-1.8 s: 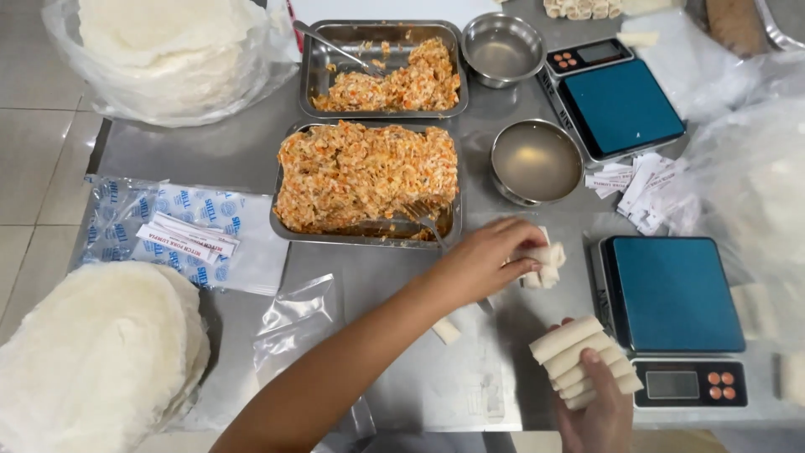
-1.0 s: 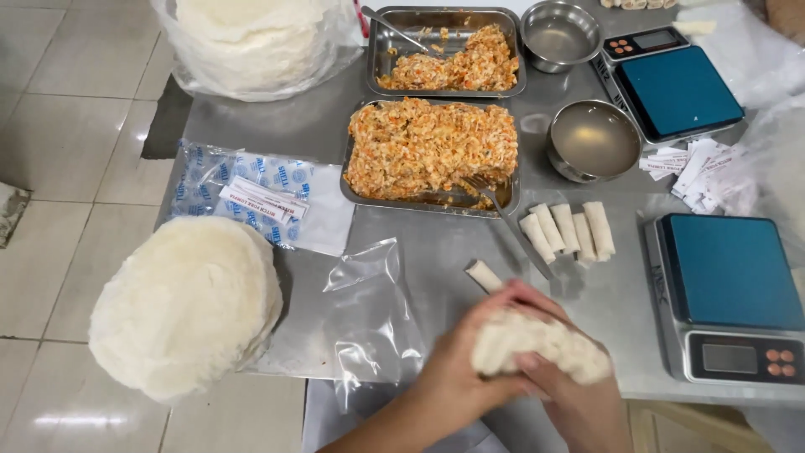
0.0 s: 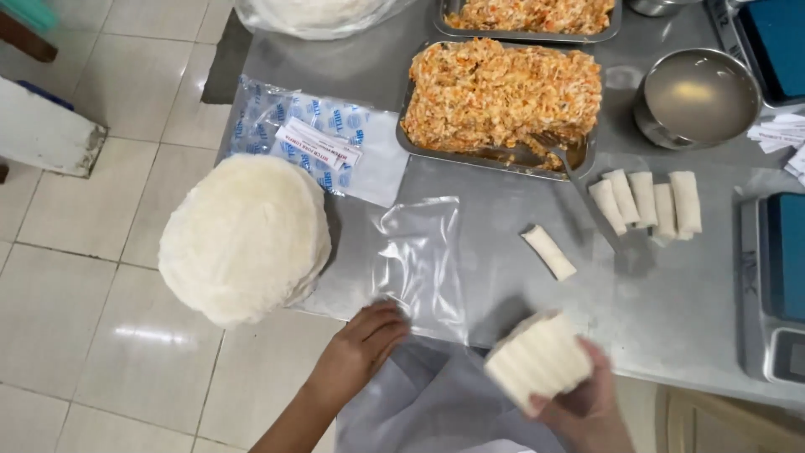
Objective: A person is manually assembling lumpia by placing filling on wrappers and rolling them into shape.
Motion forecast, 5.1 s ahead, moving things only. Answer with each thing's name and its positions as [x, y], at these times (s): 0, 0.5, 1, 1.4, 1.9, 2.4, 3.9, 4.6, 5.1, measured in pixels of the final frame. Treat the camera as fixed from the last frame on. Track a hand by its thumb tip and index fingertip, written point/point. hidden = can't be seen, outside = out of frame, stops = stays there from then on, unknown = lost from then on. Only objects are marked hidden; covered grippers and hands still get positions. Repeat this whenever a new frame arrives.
bunch of rolled lumpia: [538, 361] [474, 355] [502, 327] [533, 305] [526, 302] [476, 298] [445, 243] stops
bunch of rolled lumpia: [646, 204] [646, 204] [646, 204] [646, 204] [646, 204] [646, 204] [646, 204] [669, 301] [664, 286]
clear plastic bag: [419, 268] [447, 248] [431, 266] [462, 272] [492, 294] [464, 289] [452, 283] stops
left hand: [401, 335]/[408, 320] [435, 313]/[438, 316] [483, 359]/[490, 338] [518, 352]/[542, 316] [540, 365]/[569, 345] [528, 392]/[552, 371] [665, 226]/[680, 196] [616, 197]/[634, 200] [675, 250]/[667, 250]
right hand: [533, 404]/[575, 340] [480, 387]/[502, 322] [492, 365]/[527, 312] [523, 348]/[550, 307] [528, 356]/[558, 307] [506, 307]/[521, 263] [691, 245]/[692, 222] [673, 271]/[667, 263] [672, 264]/[656, 247]

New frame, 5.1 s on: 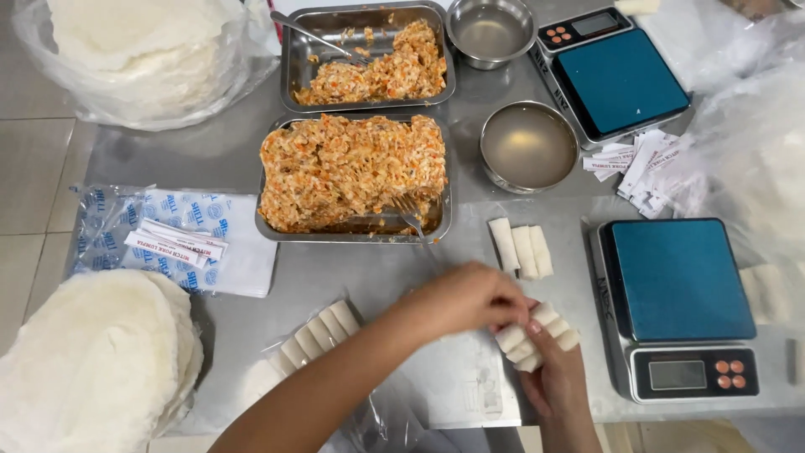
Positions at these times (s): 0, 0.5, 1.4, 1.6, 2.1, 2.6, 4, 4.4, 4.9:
bunch of rolled lumpia: [308, 341] [308, 341] [308, 341] [308, 341] [308, 341] [308, 341] [308, 341] [351, 360] [361, 368]
bunch of rolled lumpia: [537, 336] [538, 327] [542, 329] [546, 332] [586, 351] [476, 411] outside [431, 450] [408, 430]
clear plastic bag: [346, 375] [346, 375] [346, 375] [346, 375] [346, 375] [346, 375] [352, 392] [385, 410] [383, 408]
left hand: [524, 313]/[520, 311] [514, 299]/[522, 283] [511, 325]/[517, 290] [511, 331]/[522, 290] [542, 264]/[550, 265] [401, 422]/[428, 353] outside/[387, 450] [334, 394]/[346, 363] [334, 401]/[333, 368]
right hand: [530, 322]/[520, 302] [527, 313]/[527, 300] [528, 320]/[532, 301] [535, 324]/[540, 295] [579, 341]/[584, 314] [470, 414]/[470, 366] outside/[443, 419] outside/[471, 416] [422, 450]/[435, 387]

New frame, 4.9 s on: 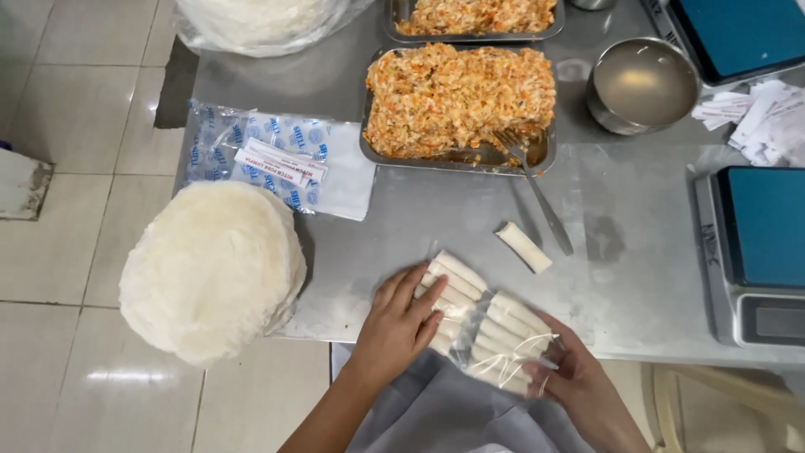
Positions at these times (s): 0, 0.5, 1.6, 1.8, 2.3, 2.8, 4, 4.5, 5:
bunch of rolled lumpia: [450, 292] [401, 247] [401, 247] [391, 255] [253, 90] [249, 69] stops
bunch of rolled lumpia: [509, 342] [424, 285] [365, 317] [365, 314] [232, 148] [243, 111] stops
clear plastic bag: [481, 323] [421, 268] [383, 292] [382, 289] [245, 125] [246, 93] stops
lumpia wrapper: hidden hidden hidden hidden hidden hidden hidden [206, 265] [464, 259]
lumpia wrapper: hidden hidden hidden hidden hidden hidden hidden [206, 265] [464, 259]
left hand: [440, 310]/[444, 277] [470, 329]/[481, 303] [335, 372]/[329, 367] [353, 347]/[371, 351] [232, 192]/[251, 199] [238, 157]/[221, 183] [261, 249]/[237, 228] [296, 304]/[270, 263] [449, 269]/[451, 236]
right hand: [527, 359]/[533, 308] [489, 332]/[496, 319] [405, 354]/[403, 302] [465, 322]/[457, 310] [470, 322]/[453, 316] [499, 317]/[485, 311] [538, 284]/[531, 271] [369, 310]/[356, 297] [557, 247]/[478, 243]

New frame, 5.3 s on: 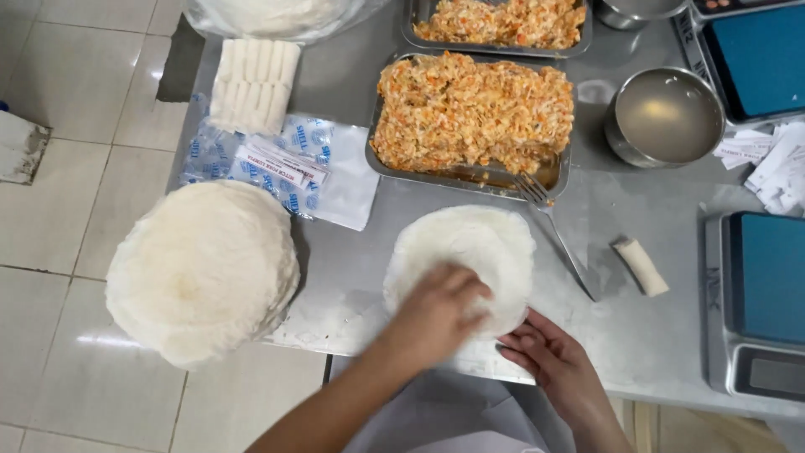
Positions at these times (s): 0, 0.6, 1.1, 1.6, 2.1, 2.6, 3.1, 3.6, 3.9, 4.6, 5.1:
lumpia wrapper: [460, 271] [472, 273] [472, 275] [472, 273] [473, 273] [473, 275] [518, 294] [514, 318] [510, 333] [471, 308] [489, 285]
lumpia wrapper: [460, 271] [471, 273] [470, 277] [470, 275] [471, 275] [471, 277] [476, 274] [482, 288] [471, 307] [227, 299] [201, 282]
left hand: [488, 317]/[487, 292] [499, 331]/[506, 319] [506, 316]/[504, 314] [504, 311]/[502, 326] [511, 323]/[509, 329] [514, 329]/[507, 335] [484, 303]/[481, 295] [481, 322]/[490, 274] [477, 294]/[489, 274] [133, 286]/[137, 316] [455, 311]/[462, 287]
right hand: [526, 338]/[516, 307] [510, 336]/[506, 314] [510, 337]/[517, 302] [515, 336]/[525, 300] [527, 322]/[531, 293] [527, 313]/[543, 285] [534, 324]/[546, 294] [512, 313]/[529, 275] [529, 297]/[530, 271] [544, 265]/[538, 273] [569, 254]/[573, 233]

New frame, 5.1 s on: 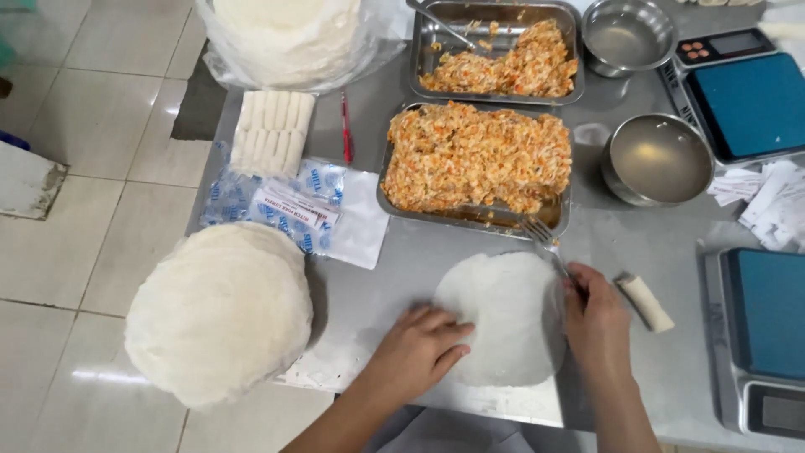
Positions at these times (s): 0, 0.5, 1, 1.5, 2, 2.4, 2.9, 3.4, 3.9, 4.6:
metal fork: [561, 267] [546, 225] [569, 207] [515, 319] [521, 340] [582, 227] [582, 259] stops
lumpia wrapper: [498, 318] [473, 291] [473, 291] [473, 291] [470, 289] [480, 297] [473, 294] [471, 300] [483, 293] [481, 289]
portion of orange filling: hidden hidden [514, 207] [469, 310] [461, 316] [480, 329] hidden hidden hidden hidden
left hand: [466, 344]/[471, 320] [430, 291]/[427, 263] [448, 240]/[426, 224] [430, 328]/[440, 320] [448, 348]/[448, 341] [464, 345]/[460, 342] [466, 329]/[463, 317] [426, 323]/[431, 311] [453, 332]/[479, 323] [479, 332]/[489, 317]
right hand: [574, 288]/[577, 267] [584, 253]/[550, 216] [595, 227]/[569, 206] [547, 340]/[518, 307] [547, 360]/[524, 336] [606, 271]/[583, 238] [476, 338]/[466, 318] [448, 335]/[435, 322] [488, 343]/[492, 304] [517, 333]/[541, 270]

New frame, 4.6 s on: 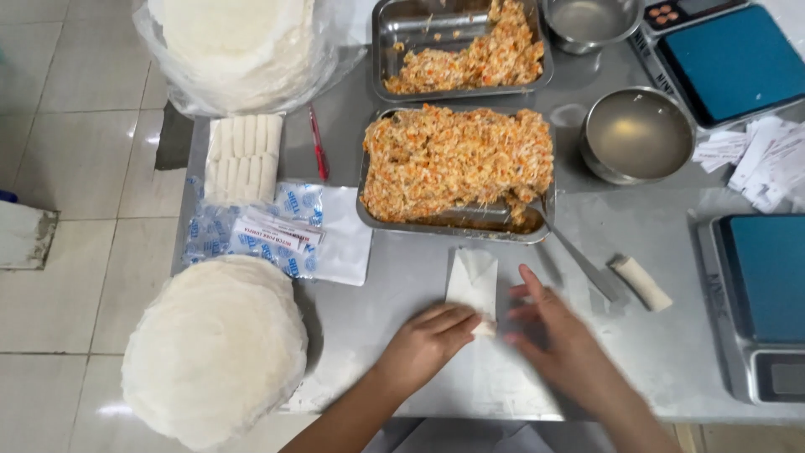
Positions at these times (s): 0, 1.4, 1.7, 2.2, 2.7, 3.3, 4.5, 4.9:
lumpia wrapper: [472, 292] [459, 329] [457, 332] [460, 311] [524, 340] [631, 253] [635, 262] [635, 262]
lumpia wrapper: [214, 352] [214, 352] [214, 352] [214, 352] [214, 352] [214, 352] [449, 316] [458, 321]
left hand: [473, 337]/[481, 321] [459, 362]/[451, 345] [459, 334]/[456, 324] [445, 316]/[457, 299] [497, 348]/[480, 343] [329, 380]/[336, 366] [508, 394]/[484, 361] [485, 365]/[484, 363]
right hand: [511, 332]/[528, 266] [468, 364]/[465, 344] [467, 345]/[463, 322] [487, 325]/[467, 302] [538, 357]/[539, 329] [624, 260]/[657, 222] [514, 372]/[511, 343] [508, 365]/[518, 325]

